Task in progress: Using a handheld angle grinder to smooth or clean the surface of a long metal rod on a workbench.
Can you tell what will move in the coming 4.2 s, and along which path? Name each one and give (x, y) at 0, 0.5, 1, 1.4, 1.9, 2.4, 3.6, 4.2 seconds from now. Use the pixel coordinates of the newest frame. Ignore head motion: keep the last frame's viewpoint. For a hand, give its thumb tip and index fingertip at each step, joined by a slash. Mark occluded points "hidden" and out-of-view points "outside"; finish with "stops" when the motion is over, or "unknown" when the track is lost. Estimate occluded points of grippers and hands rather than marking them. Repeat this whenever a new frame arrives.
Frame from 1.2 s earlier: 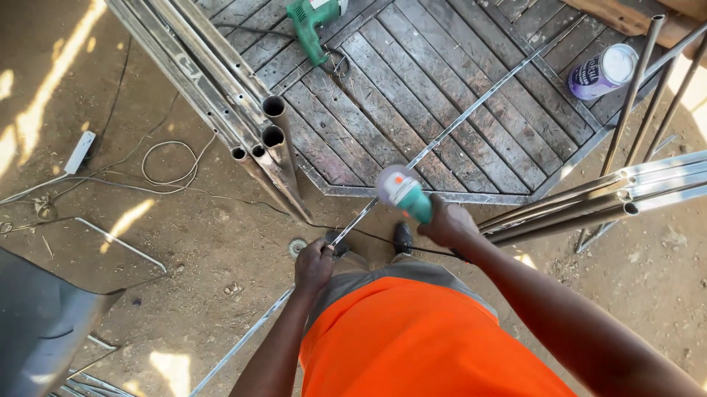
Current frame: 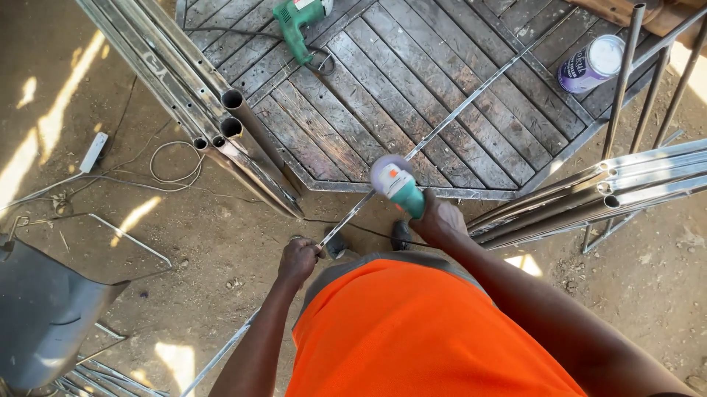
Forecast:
teal and white angle grinder: (404, 192) (404, 199) (404, 195) (402, 195) (400, 198) (421, 171) (423, 196) (426, 187)
long thin metal rod: (368, 197) (367, 201) (369, 198) (369, 199) (367, 195) (370, 193) (373, 188) (371, 180)
left hand: (320, 248)/(325, 256) (320, 250)/(326, 258) (322, 250)/(325, 258) (321, 251)/(326, 257) (320, 247)/(322, 253) (321, 249)/(323, 257) (318, 246)/(321, 250) (309, 238)/(316, 235)
right hand: (412, 223)/(423, 204) (408, 232)/(420, 211) (407, 228)/(421, 208) (408, 227)/(418, 207) (410, 230)/(418, 211) (425, 202)/(437, 186) (423, 227)/(434, 207) (412, 203)/(416, 203)

